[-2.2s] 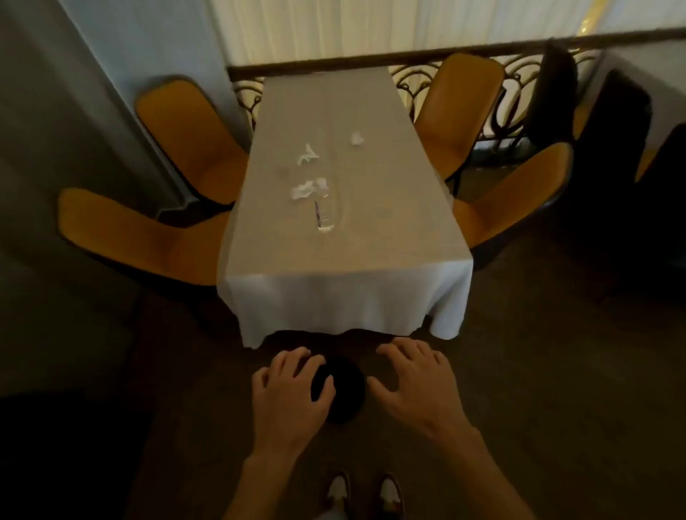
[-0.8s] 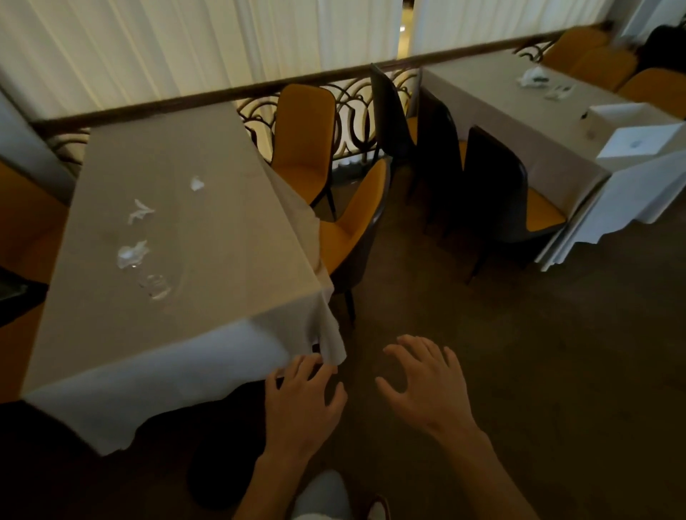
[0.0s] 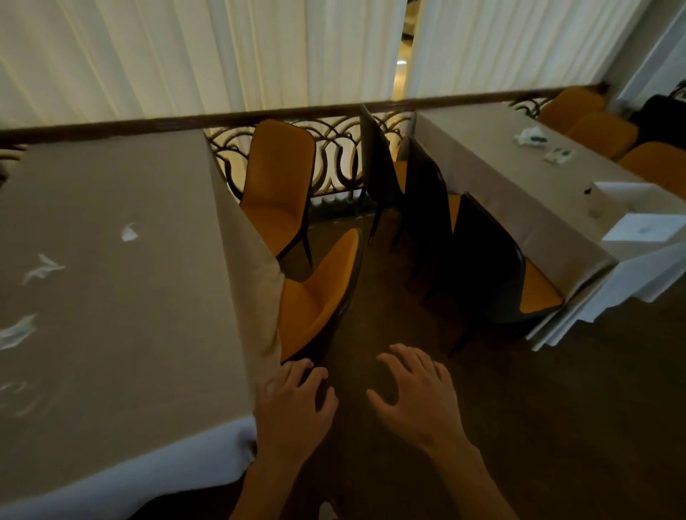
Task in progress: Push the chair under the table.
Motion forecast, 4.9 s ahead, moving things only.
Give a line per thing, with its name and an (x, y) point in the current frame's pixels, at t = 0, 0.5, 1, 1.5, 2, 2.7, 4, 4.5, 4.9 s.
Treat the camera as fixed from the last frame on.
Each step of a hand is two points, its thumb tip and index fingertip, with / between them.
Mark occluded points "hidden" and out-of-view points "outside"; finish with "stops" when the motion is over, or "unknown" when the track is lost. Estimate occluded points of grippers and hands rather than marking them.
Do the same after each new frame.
orange chair with black back: (316, 300) (316, 300) (316, 300) (316, 300) (316, 305) (319, 306) (284, 288) (263, 290) (253, 289)
left hand: (329, 392)/(324, 379) (351, 303)/(343, 300) (372, 265)/(356, 265) (355, 270)/(341, 272) (355, 267)/(341, 280) (359, 259)/(346, 275) (317, 234)/(306, 251) (289, 233)/(281, 251) (266, 232)/(257, 252)
right hand: (364, 391)/(375, 351) (381, 292)/(381, 269) (401, 240)/(388, 225) (366, 240)/(351, 234) (358, 248)/(345, 252) (361, 242)/(351, 248) (314, 218)/(305, 230) (285, 221)/(276, 230) (262, 213)/(255, 230)

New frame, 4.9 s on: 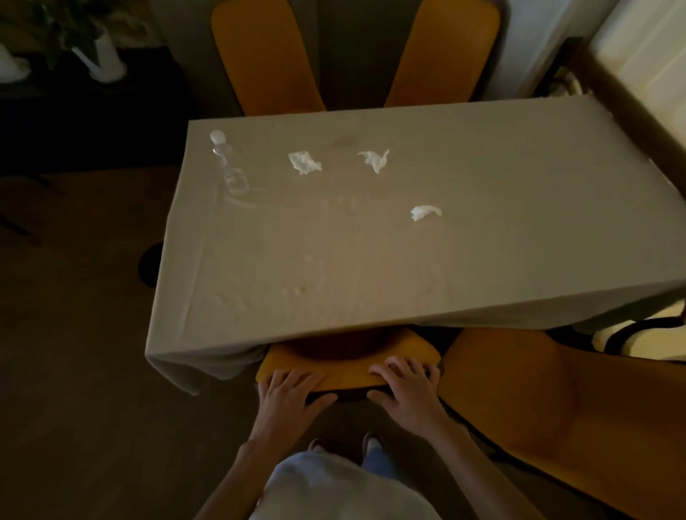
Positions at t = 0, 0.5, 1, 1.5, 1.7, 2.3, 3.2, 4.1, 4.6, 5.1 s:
left hand: (331, 393)/(323, 372) (337, 364)/(329, 349) (337, 367)/(330, 353) (375, 419)/(356, 392) (392, 459)/(371, 423) outside outside outside outside outside
right hand: (370, 387)/(371, 371) (373, 358)/(376, 345) (376, 363)/(378, 350) (410, 420)/(404, 378) (422, 454)/(417, 404) outside/(459, 514) outside outside outside outside

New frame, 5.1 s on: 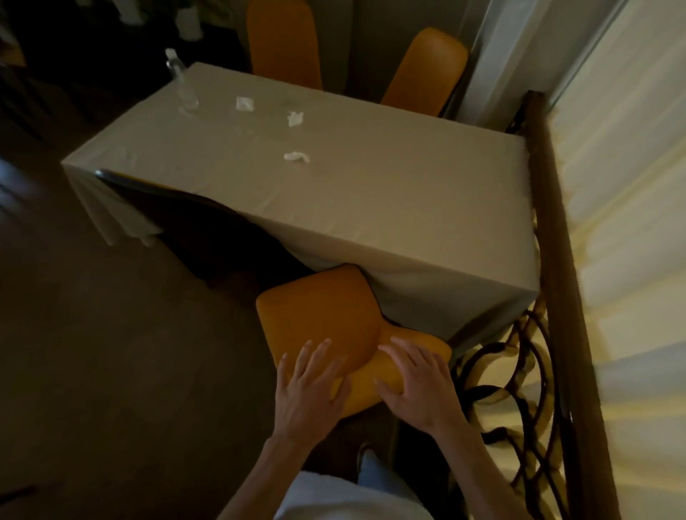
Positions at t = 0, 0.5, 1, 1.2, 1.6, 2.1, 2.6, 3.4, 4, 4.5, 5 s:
orange chair with black back: (348, 338) (348, 338) (341, 342) (339, 338) (331, 306) (323, 296) (327, 304) (318, 272) (318, 246) (319, 229) (308, 213)
left hand: (349, 377)/(347, 355) (386, 401)/(369, 385) (383, 403)/(363, 393) (374, 393)/(356, 383) (346, 339)/(332, 327) (328, 323)/(319, 318) (306, 330)/(305, 323) (292, 281)/(293, 279) (298, 245)/(301, 244) (304, 228)/(305, 224) (290, 217)/(291, 215)
right hand: (374, 377)/(380, 345) (400, 398)/(395, 373) (404, 393)/(402, 366) (395, 383)/(400, 360) (365, 332)/(375, 318) (346, 319)/(364, 311) (331, 335)/(353, 333) (315, 283)/(336, 288) (319, 245)/(339, 258) (324, 223)/(342, 237) (314, 205)/(331, 211)

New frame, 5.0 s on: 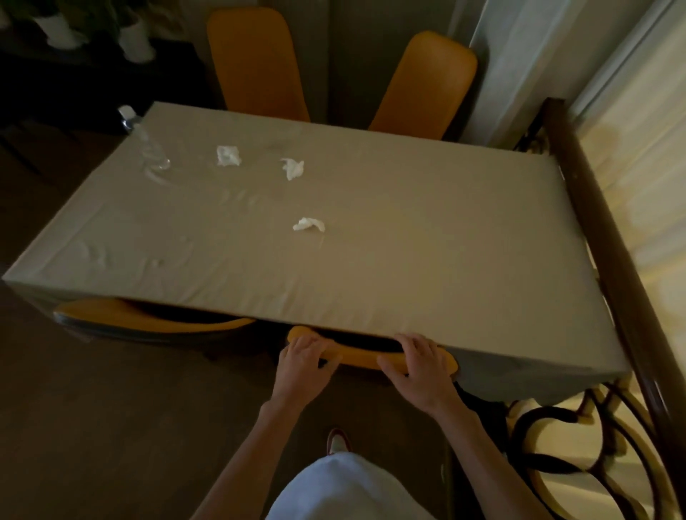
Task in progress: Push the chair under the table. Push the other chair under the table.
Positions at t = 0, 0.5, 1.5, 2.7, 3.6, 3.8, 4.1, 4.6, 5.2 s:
left hand: (340, 358)/(337, 347) (235, 392)/(221, 365) outside outside outside outside outside outside outside
right hand: (381, 357)/(391, 337) (287, 377)/(292, 331) outside outside outside outside outside outside outside

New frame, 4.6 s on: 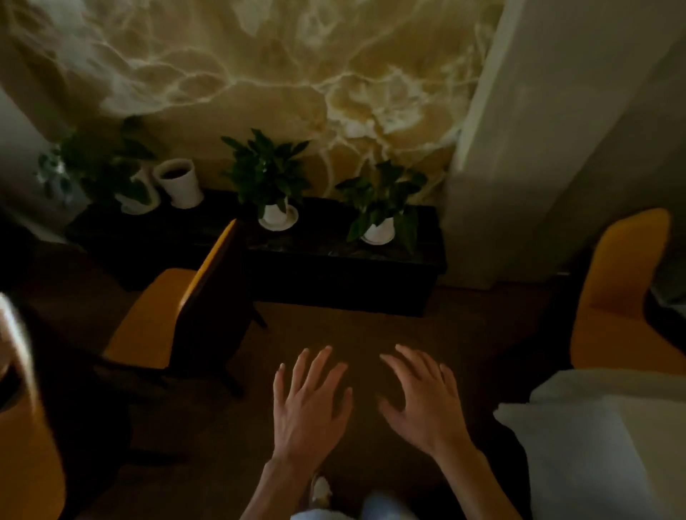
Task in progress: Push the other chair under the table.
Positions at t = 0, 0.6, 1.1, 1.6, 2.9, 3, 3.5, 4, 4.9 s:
orange chair with black back: (620, 306) (620, 306) (620, 306) (620, 306) (620, 306) (620, 306) (620, 306) (623, 282) (660, 292)
left hand: (349, 390)/(345, 365) (386, 291)/(388, 277) (446, 225)/(446, 219) (516, 200)/(518, 202) (672, 199)/(680, 207) (674, 204)/outside (654, 207)/(663, 219) (643, 211)/(635, 222) outside/(672, 242)
right hand: (377, 390)/(383, 350) (404, 300)/(419, 282) (462, 230)/(478, 217) (528, 212)/(547, 206) outside outside (663, 200)/(667, 225) (638, 207)/(630, 229) (664, 226)/(655, 251)

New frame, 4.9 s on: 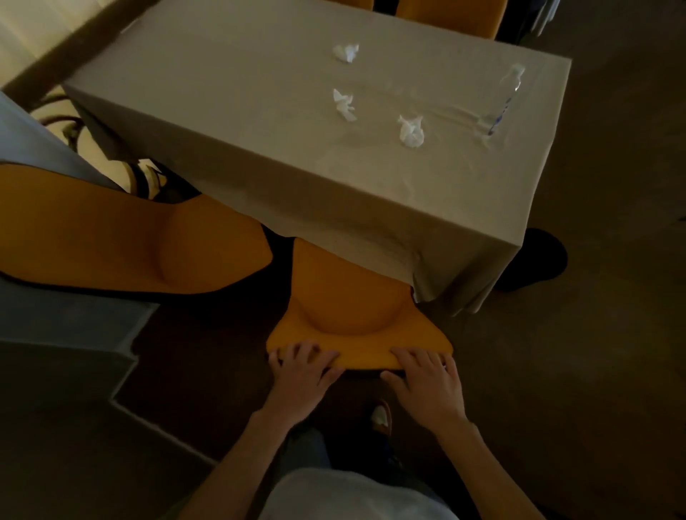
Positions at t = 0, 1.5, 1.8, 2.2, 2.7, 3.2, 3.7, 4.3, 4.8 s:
orange chair with black back: (354, 316) (359, 251) (364, 242) (369, 236) (370, 231) (371, 224) stops
left hand: (337, 369)/(338, 354) (322, 226)/(326, 231) (333, 208)/(336, 216) (342, 193)/(345, 199) (345, 178)/(347, 188) (342, 176)/(344, 179) (318, 194)/(319, 183) (218, 249)/(219, 236) (66, 275)/(68, 260)
right hand: (385, 370)/(393, 347) (352, 243)/(370, 245) (363, 226)/(380, 228) (370, 204)/(388, 210) (373, 189)/(390, 200) (386, 198)/(389, 198) (345, 203)/(366, 176) (246, 245)/(252, 208) (91, 272)/(89, 224)

